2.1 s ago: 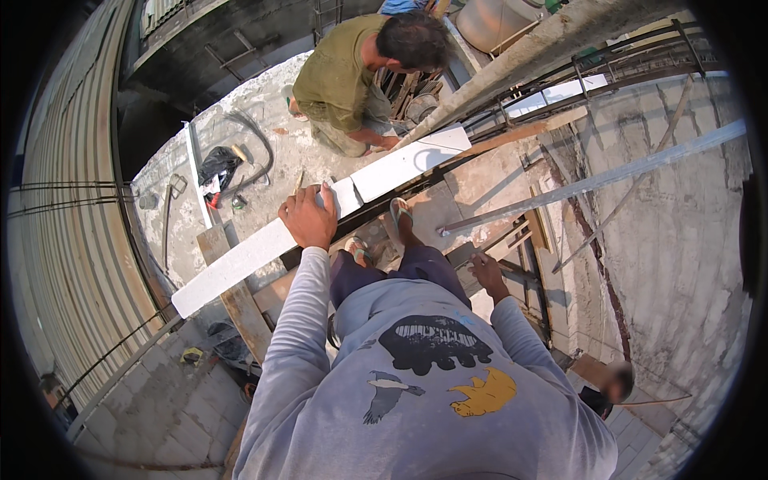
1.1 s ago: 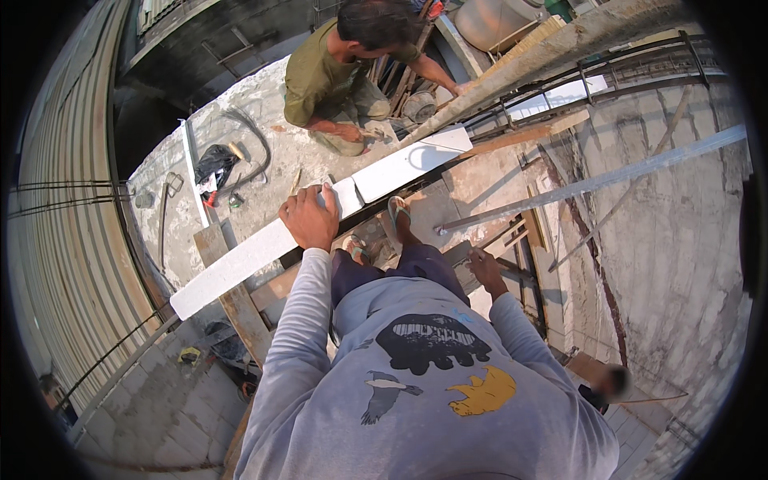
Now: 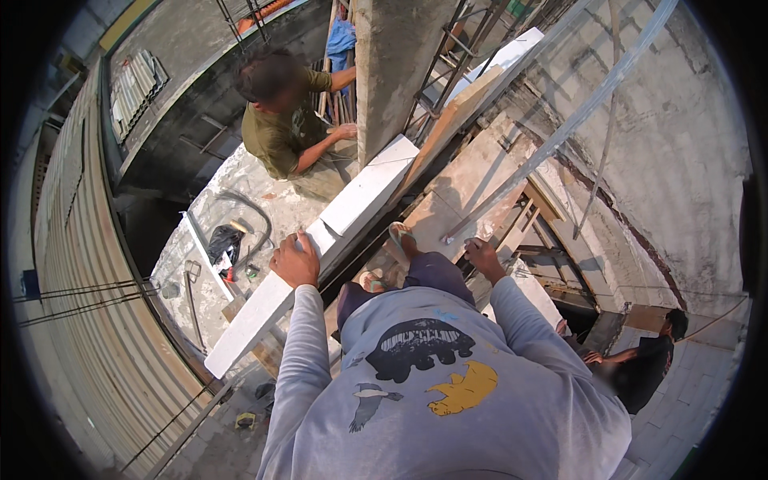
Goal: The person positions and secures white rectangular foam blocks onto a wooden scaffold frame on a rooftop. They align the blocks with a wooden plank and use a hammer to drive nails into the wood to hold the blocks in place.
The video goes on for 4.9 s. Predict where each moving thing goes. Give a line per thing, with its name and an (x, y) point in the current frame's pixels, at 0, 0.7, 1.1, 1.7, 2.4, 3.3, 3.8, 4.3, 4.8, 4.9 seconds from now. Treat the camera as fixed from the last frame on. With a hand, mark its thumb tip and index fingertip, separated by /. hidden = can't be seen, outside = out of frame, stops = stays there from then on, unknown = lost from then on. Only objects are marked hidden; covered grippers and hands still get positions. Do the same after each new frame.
left hand: (301, 232)/(295, 238) (298, 232)/(291, 239) (297, 233)/(289, 239) (299, 233)/(292, 238) (301, 233)/(295, 239) (288, 242)/(281, 245) (322, 218)/(300, 216) (342, 219)/(310, 214) (347, 209)/(316, 206) (350, 208)/(319, 205)
right hand: (468, 243)/(465, 243) (463, 257)/(460, 258) (461, 259)/(458, 261) (464, 261)/(461, 263) (471, 259)/(468, 262) (485, 153)/(479, 150) (487, 107)/(480, 105) (465, 101)/(460, 96) stops

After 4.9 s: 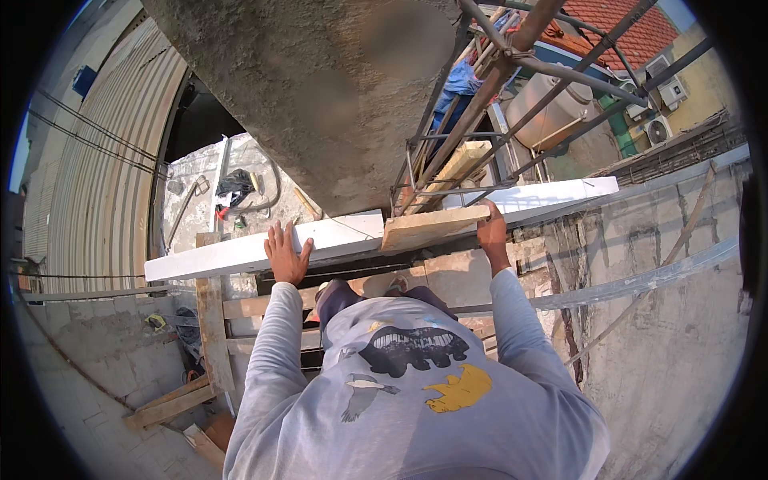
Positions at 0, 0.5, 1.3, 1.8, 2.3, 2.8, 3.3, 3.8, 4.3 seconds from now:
long narrow wooden plank: (454, 172) (442, 178) (425, 189) (428, 188) (423, 185) (421, 186) (424, 190) (426, 188) (446, 179)
left hand: (310, 241)/(289, 222) (312, 238)/(298, 228) (312, 243)/(301, 233) (312, 243)/(301, 233) unknown
right hand: (479, 208)/(480, 200) (562, 159)/(555, 145) (487, 164)/(489, 164) (492, 169)/(487, 166) (472, 158)/(484, 167) (473, 159)/(482, 163) (480, 170)/(485, 167) (473, 166)/(481, 166) (479, 157)/(483, 155)

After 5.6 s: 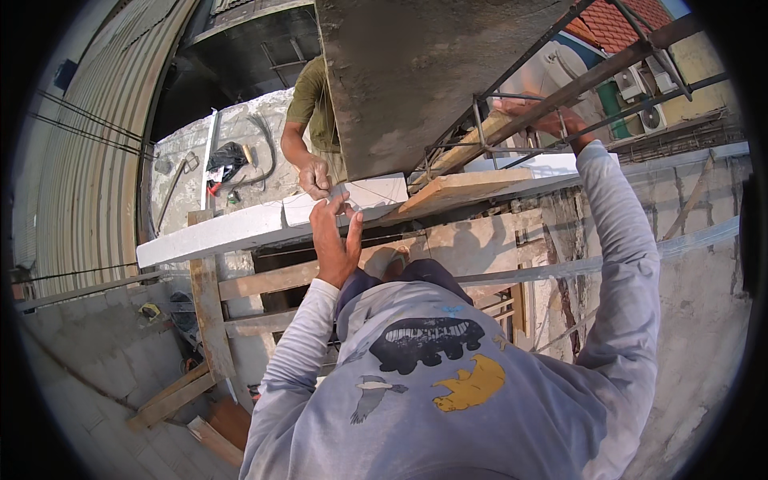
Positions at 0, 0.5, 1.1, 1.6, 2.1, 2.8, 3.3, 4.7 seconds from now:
long narrow wooden plank: (466, 146) (480, 143) (467, 149) (468, 149) (471, 148) hidden hidden (485, 140)
left hand: (361, 216)/(349, 199) (377, 234)/(371, 228) (271, 262)/(294, 260) (176, 250)/(201, 238) (142, 219)/(134, 213) (128, 165)/(126, 172) (152, 196)/(140, 193) (293, 309)/(290, 308)
right hand: (497, 107)/(506, 116) (514, 109)/(502, 99) (501, 102)/(508, 115) (507, 103)/(511, 119) (517, 108)/(523, 120) (528, 117)/(532, 129) (529, 118)/(533, 128) (507, 107)/(506, 115)

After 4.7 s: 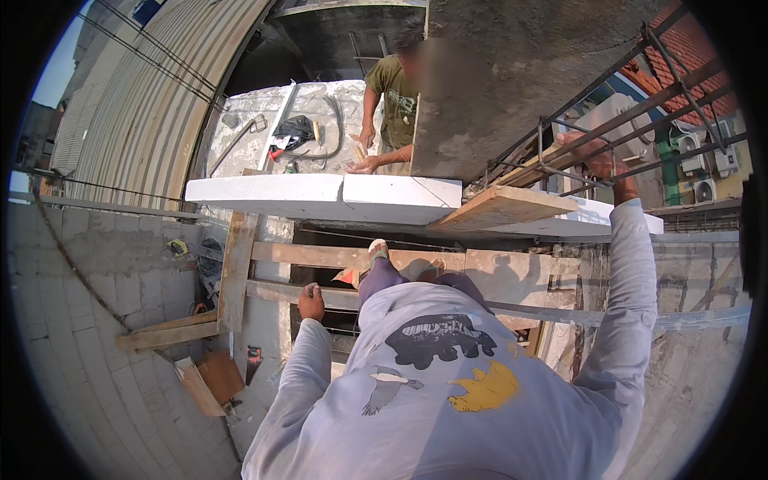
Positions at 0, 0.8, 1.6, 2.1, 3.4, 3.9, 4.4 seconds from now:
left hand: (318, 286)/(315, 284) (321, 255)/(321, 251) (375, 265)/(375, 260) (417, 273)/(417, 267) (425, 261)/(427, 264) (423, 257)/(426, 258) (420, 253)/(424, 255)
right hand: (562, 137)/(561, 147) (549, 132)/(548, 144) (546, 132)/(549, 146) (562, 137)/(559, 146) (548, 133)/(545, 135) (564, 141)/(558, 139) (551, 137)/(545, 131)

